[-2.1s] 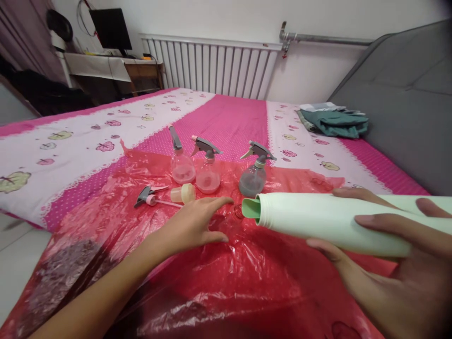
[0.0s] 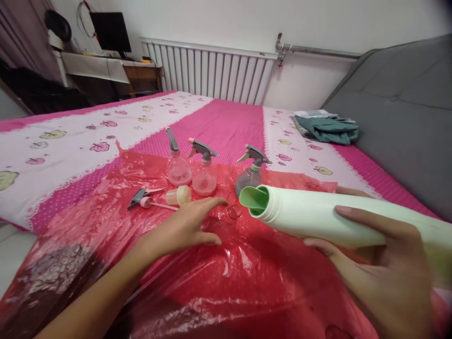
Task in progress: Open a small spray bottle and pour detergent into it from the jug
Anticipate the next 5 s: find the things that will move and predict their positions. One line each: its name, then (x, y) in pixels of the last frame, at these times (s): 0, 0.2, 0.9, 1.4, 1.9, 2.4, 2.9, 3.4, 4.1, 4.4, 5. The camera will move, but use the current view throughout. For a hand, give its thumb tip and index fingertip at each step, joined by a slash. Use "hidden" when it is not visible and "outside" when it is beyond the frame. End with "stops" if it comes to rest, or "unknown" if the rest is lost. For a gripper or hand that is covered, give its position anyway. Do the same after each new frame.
pale green detergent jug: (358, 225) (355, 225) (345, 224) (343, 226) (344, 228) (345, 229) stops

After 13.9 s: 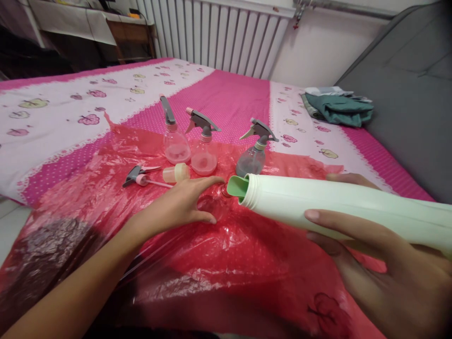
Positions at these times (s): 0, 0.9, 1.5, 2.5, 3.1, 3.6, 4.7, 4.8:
right hand: (315, 226)/(304, 215) (315, 226)/(306, 215) (317, 225)/(306, 215) (318, 226)/(308, 215) (324, 224)/(312, 218) (320, 225)/(315, 220) (322, 226)/(309, 216) (323, 224)/(309, 214)

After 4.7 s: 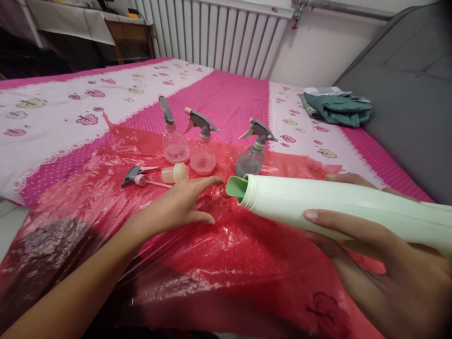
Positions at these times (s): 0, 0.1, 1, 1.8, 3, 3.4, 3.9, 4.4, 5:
right hand: (321, 225)/(307, 215) (322, 224)/(307, 214) (280, 214)/(281, 190) (319, 225)/(309, 219) (318, 228)/(312, 219) (319, 227)/(311, 219) (322, 227)/(309, 217) unknown

